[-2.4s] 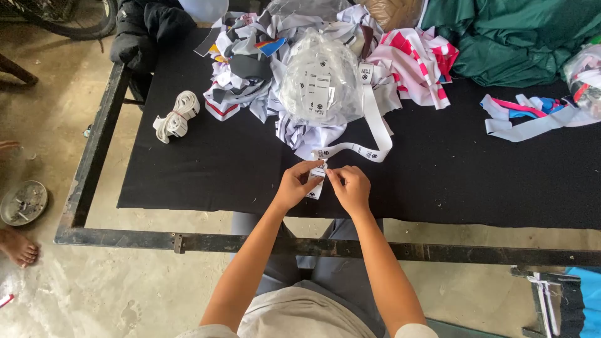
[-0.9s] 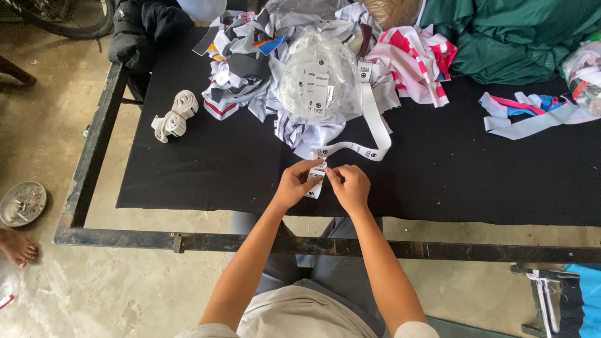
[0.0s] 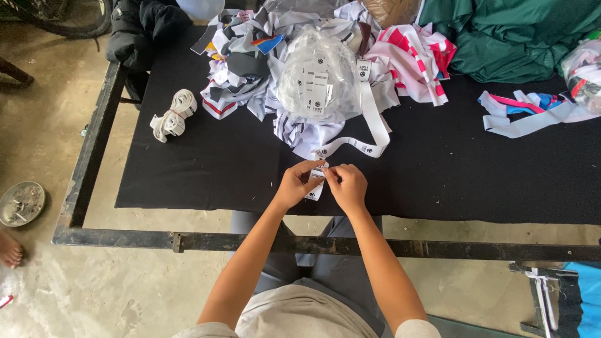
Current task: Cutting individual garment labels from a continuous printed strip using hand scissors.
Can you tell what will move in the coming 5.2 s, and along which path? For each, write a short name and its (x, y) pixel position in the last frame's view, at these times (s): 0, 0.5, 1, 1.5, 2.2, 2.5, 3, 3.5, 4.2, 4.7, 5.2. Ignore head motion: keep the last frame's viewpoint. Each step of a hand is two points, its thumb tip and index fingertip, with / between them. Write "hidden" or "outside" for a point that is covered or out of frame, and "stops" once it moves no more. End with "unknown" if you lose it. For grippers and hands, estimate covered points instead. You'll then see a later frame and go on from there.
left hand: (322, 180)/(325, 162) (319, 175)/(318, 155) (322, 179)/(316, 156) (322, 175)/(321, 167) (317, 169)/(321, 167) stops

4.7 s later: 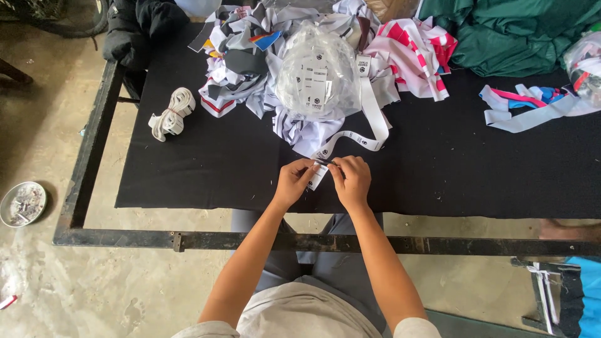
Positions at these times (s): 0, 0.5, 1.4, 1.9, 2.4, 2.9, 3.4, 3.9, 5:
small thread scissors with red and green handles: (326, 162) (325, 164) (325, 164) (325, 164) (330, 163) (334, 165) (344, 152) (365, 88) (335, 169)
long white printed label strip: (379, 131) (380, 131) (380, 132) (380, 131) (380, 131) (379, 132) (378, 128) (350, 134) (378, 131)
small stack of white printed labels: (317, 177) (318, 177) (317, 177) (318, 176) (318, 176) (318, 177) (324, 161) (343, 98) (314, 92)
left hand: (317, 166)/(320, 165) (318, 167)/(320, 168) (318, 166)/(321, 164) (318, 167)/(320, 166) (318, 166)/(321, 165) (320, 166)/(323, 163) (318, 167)/(317, 164) (313, 162)/(314, 162) (308, 161)/(306, 148)
right hand: (328, 164)/(333, 163) (324, 167)/(331, 164) (326, 164)/(330, 166) (324, 165)/(330, 164) (328, 163)/(332, 164) (324, 167)/(327, 167) (334, 155)/(338, 155) (358, 95)/(363, 99) (325, 166)/(320, 151)

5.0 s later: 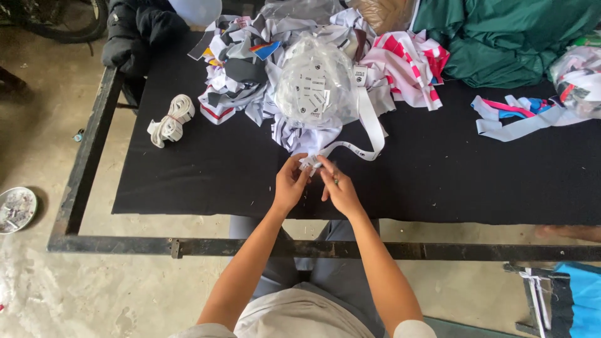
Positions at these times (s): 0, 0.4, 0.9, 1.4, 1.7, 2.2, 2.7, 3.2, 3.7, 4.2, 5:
small thread scissors with red and green handles: (334, 177) (340, 182) (378, 180) (387, 179) (384, 177) (371, 172) (351, 173) (331, 187) (330, 184) (330, 185) (358, 176)
long white printed label strip: (376, 139) (376, 143) (379, 150) (379, 152) (378, 153) (372, 151) (367, 147) (366, 150) (367, 149) (366, 150) (345, 156)
left hand: (308, 168)/(306, 156) (313, 175)/(311, 160) (305, 179)/(312, 168) (293, 172)/(294, 155) (291, 160)/(290, 153) (287, 156)/(288, 151) (284, 156)/(287, 153) (312, 172)/(312, 170) (320, 179)/(316, 177) (311, 172)/(306, 172) (297, 161)/(293, 162)
right hand: (324, 173)/(319, 158) (326, 179)/(318, 166) (369, 166)/(368, 151) (381, 165)/(382, 151) (376, 167)/(378, 154) (362, 166)/(366, 156) (338, 169)/(348, 162) (318, 186)/(320, 174) (322, 184)/(321, 178) (319, 187)/(321, 172) (337, 172)/(346, 168)

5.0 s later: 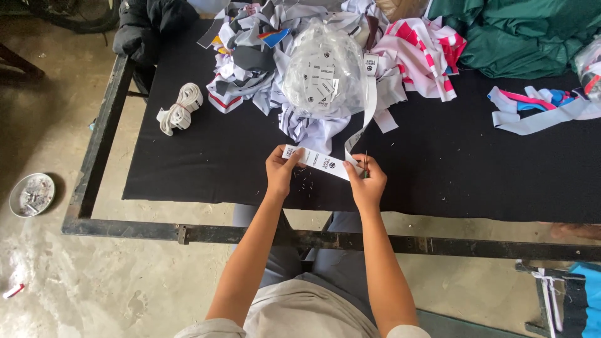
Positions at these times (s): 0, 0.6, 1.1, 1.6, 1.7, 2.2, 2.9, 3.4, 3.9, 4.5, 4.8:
small thread scissors with red and green handles: (364, 167) (373, 169) (323, 168) (335, 176) (335, 177) (341, 173) (374, 165) (392, 176) (360, 177) (359, 173) (379, 161)
long white printed label strip: (352, 146) (359, 152) (373, 153) (367, 144) (367, 146) (371, 143) (355, 140) (380, 149) (380, 148) (371, 132) (364, 137)
left hand: (303, 150)/(298, 151) (306, 153)/(302, 154) (302, 152)/(294, 152) (317, 163)/(313, 155) (318, 164)/(317, 158) (326, 168)/(322, 171) (325, 179)/(324, 179) (322, 191)/(324, 190) (325, 181)/(328, 178) (317, 171)/(321, 148) (319, 177)/(318, 177)
right hand: (344, 163)/(353, 159) (359, 158)/(363, 156) (325, 177)/(320, 158) (331, 172)/(328, 152) (331, 172)/(326, 154) (337, 168)/(330, 152) (366, 157)/(362, 140) (394, 159)/(387, 149) (356, 164)/(341, 165) (353, 167)/(342, 147) (378, 151)/(367, 132)

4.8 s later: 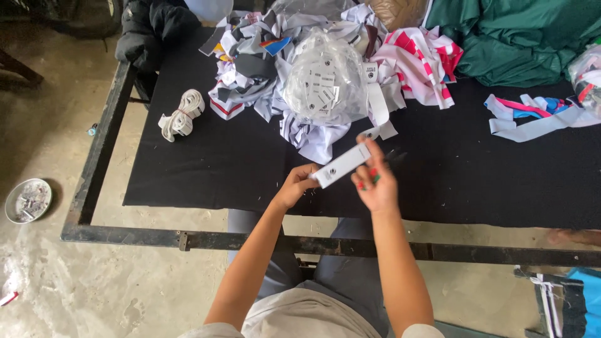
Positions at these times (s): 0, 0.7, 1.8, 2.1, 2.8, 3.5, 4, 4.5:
small thread scissors with red and green handles: (381, 166) (477, 160) (336, 165) (330, 174) (363, 164) (347, 169) (333, 162) (331, 162)
long white printed label strip: (366, 143) (454, 122) (403, 132) stops
left hand: (321, 182)/(320, 182) (320, 195)/(318, 198) (317, 164)/(314, 151) (319, 172)/(316, 150) (328, 181)/(326, 164) (326, 178)/(326, 164) (315, 164)/(309, 147) (311, 163)/(311, 150)
right hand: (380, 157)/(369, 138) (467, 145)/(481, 112) (325, 169)/(328, 146) (320, 176)/(318, 159) (346, 163)/(345, 147) (332, 169)/(332, 151) (336, 165)/(332, 161) (340, 163)/(333, 158)

